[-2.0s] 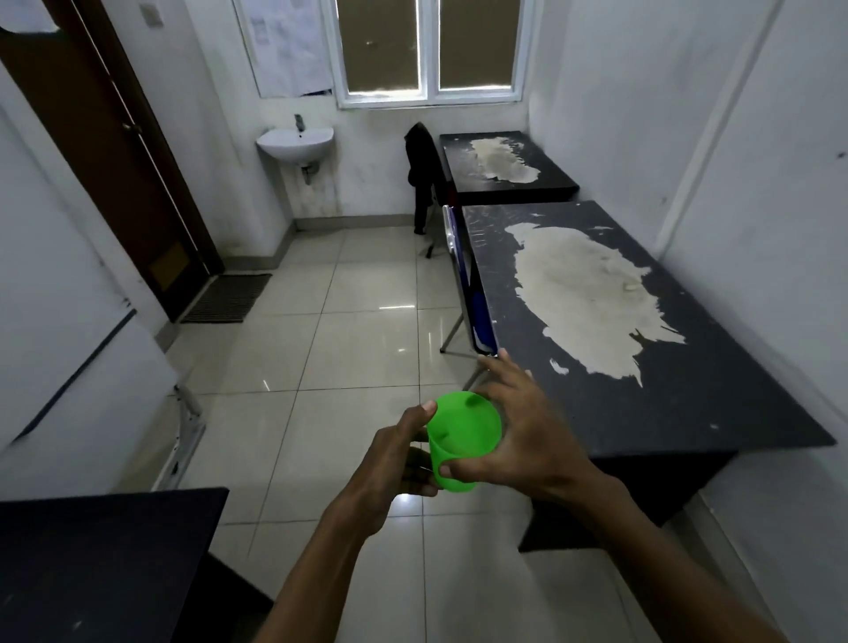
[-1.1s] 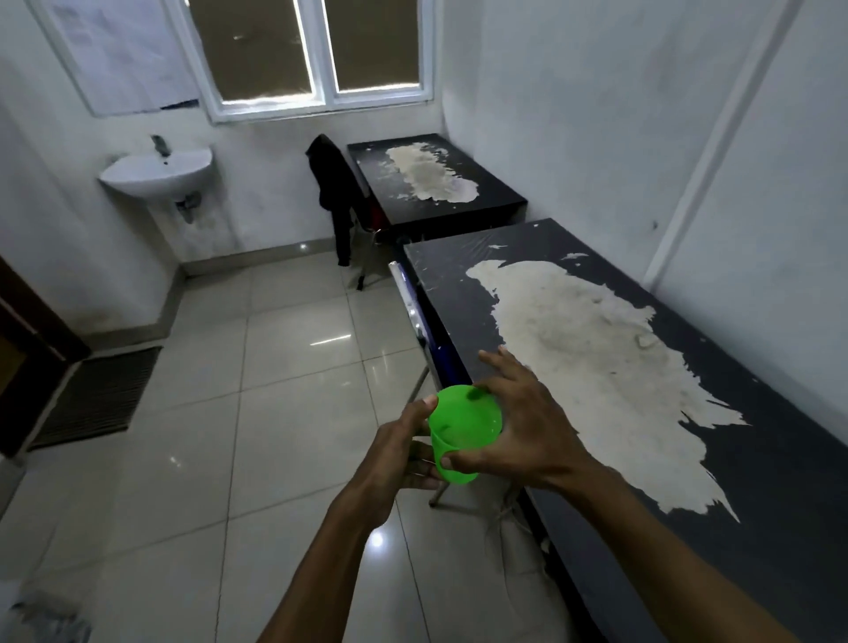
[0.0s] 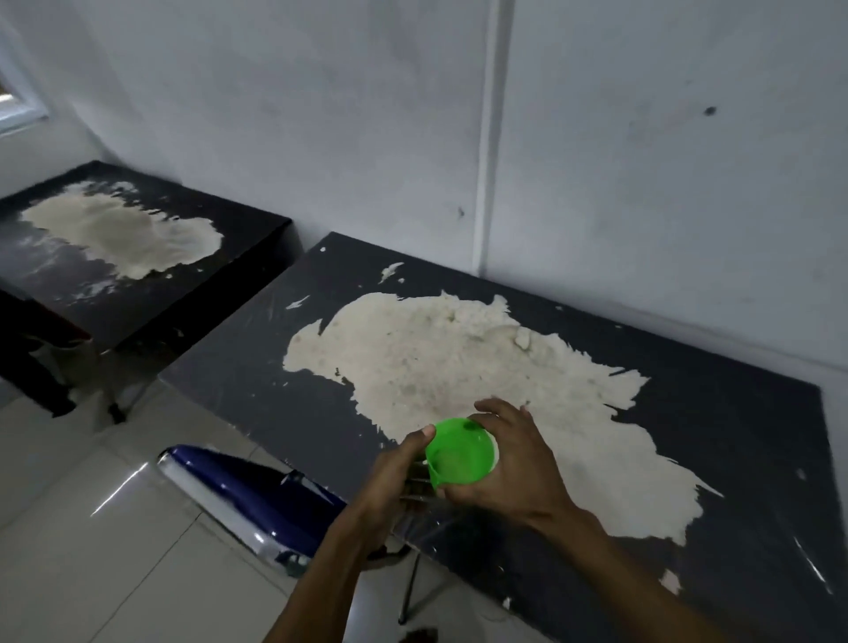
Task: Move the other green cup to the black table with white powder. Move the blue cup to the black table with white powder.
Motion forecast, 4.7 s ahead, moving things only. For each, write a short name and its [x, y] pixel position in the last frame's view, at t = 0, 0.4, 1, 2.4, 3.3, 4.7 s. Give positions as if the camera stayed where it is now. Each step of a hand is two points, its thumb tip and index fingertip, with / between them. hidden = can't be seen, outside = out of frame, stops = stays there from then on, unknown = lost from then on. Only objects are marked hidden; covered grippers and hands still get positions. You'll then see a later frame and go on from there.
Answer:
green plastic cup: [461, 453] [462, 427] [475, 428] [497, 449] hidden hidden
left hand: [431, 428]/[450, 452] [447, 411]/[458, 429] [448, 409]/[464, 429] [684, 459]/[666, 410] unknown
right hand: [441, 492]/[463, 418] [437, 459]/[478, 410] [455, 457]/[497, 422] [711, 559]/[793, 539] unknown

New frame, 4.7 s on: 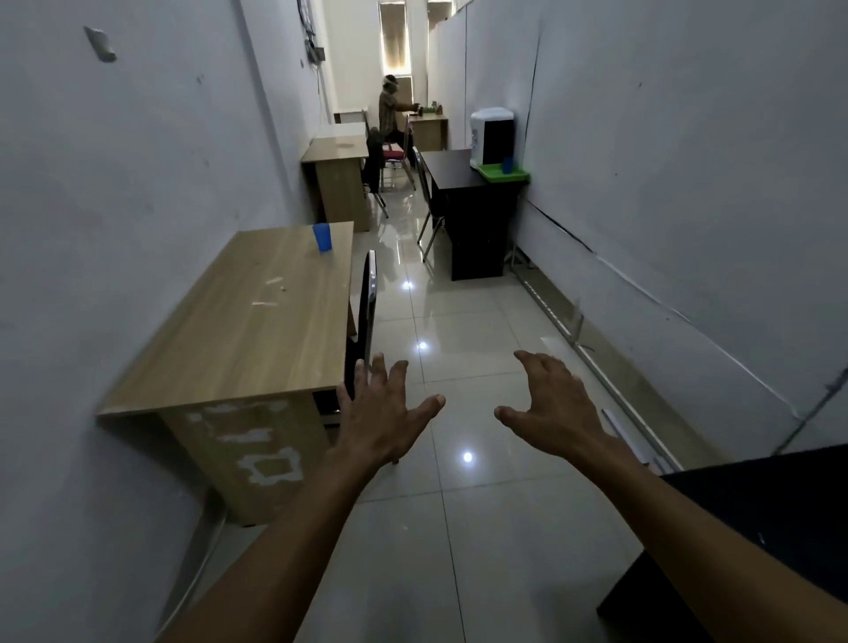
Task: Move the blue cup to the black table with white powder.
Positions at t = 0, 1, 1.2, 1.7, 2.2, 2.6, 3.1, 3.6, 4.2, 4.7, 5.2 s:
left hand: [439, 393]/[402, 355] [461, 212]/[447, 203] [471, 191]/[457, 181] [477, 169]/[466, 158] [476, 154]/[467, 147] [480, 141]/[471, 136] [484, 136]/[479, 131] [497, 144]/[493, 141] [507, 160]/[502, 156] stops
right hand: [494, 409]/[519, 351] [479, 217]/[493, 198] [488, 196]/[503, 177] [489, 176]/[500, 157] [487, 158]/[496, 144] [489, 147]/[499, 136] [490, 144]/[501, 136] [502, 149]/[511, 143] [509, 162]/[514, 159] stops

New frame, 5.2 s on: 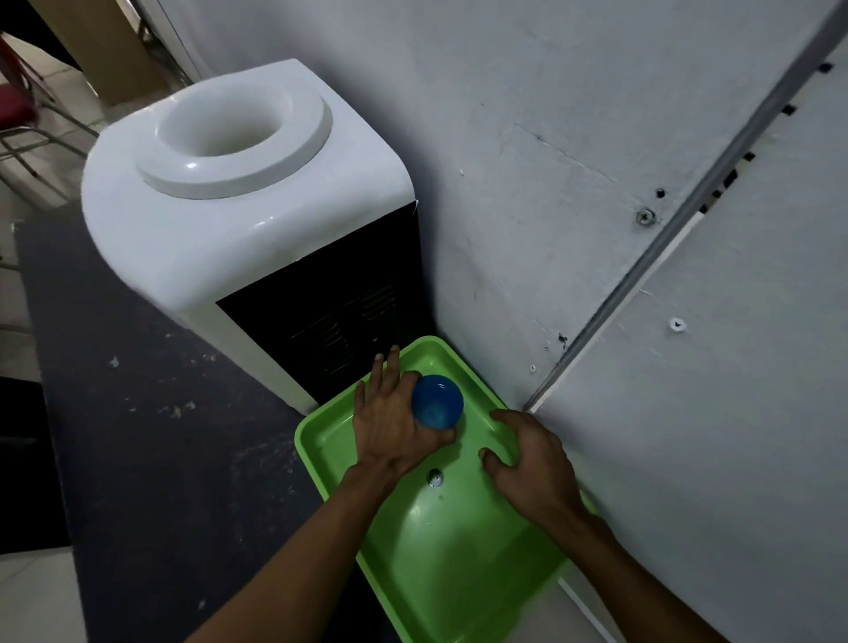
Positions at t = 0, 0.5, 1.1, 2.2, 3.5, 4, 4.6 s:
blue plastic cup: [436, 403] [455, 463] outside hidden hidden hidden hidden
left hand: [454, 431]/[421, 381] [465, 525]/[446, 434] outside unknown
right hand: [483, 450]/[492, 409] [504, 457]/[491, 466] outside unknown

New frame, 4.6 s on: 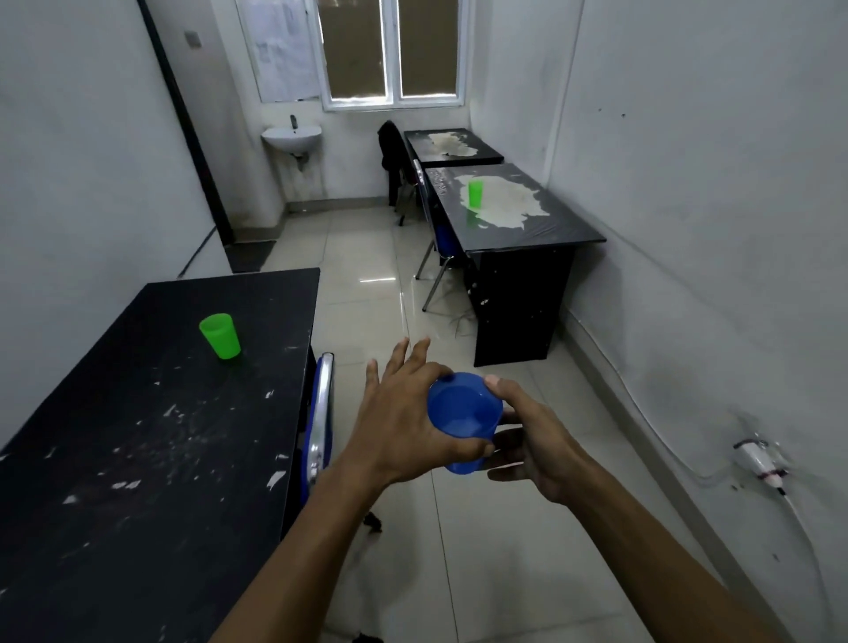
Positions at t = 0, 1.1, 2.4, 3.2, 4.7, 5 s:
blue plastic cup: [464, 419] [432, 198] [379, 140] [377, 120] [404, 102] [414, 104]
left hand: [486, 446]/[459, 372] [441, 197]/[428, 184] [382, 139]/[376, 132] [379, 119]/[375, 113] [405, 101]/[406, 98] [414, 103]/[417, 100]
right hand: [487, 383]/[475, 415] [439, 176]/[436, 203] [383, 128]/[383, 147] [380, 111]/[379, 126] [406, 93]/[406, 107] [417, 96]/[417, 110]

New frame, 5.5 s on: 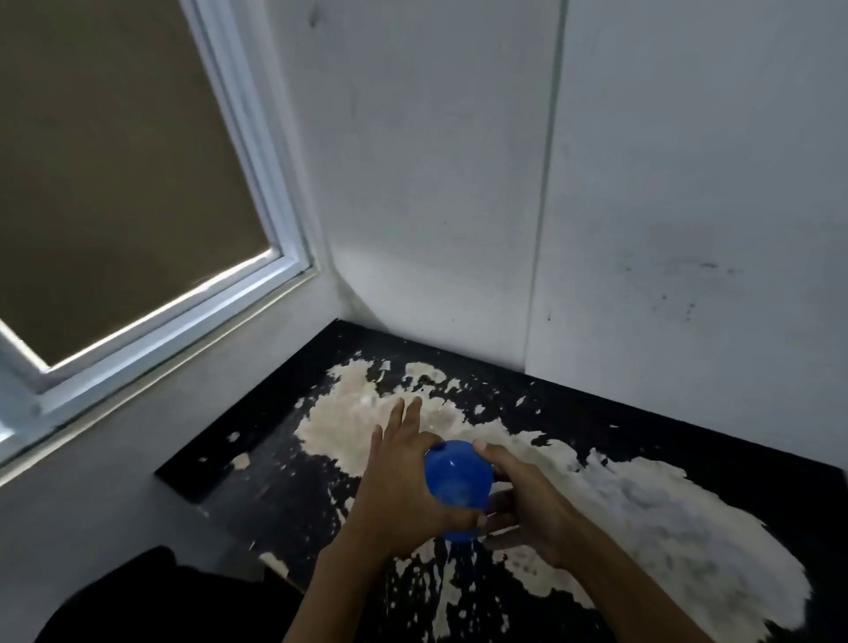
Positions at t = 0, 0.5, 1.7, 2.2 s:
blue plastic cup: [458, 485] [467, 463] [507, 493] [506, 505]
left hand: [482, 516]/[451, 440] [477, 494]/[474, 432] [515, 526]/[510, 470] [510, 540]/[510, 482]
right hand: [476, 444]/[462, 479] [489, 439]/[475, 467] [554, 494]/[541, 513] [547, 502]/[539, 516]

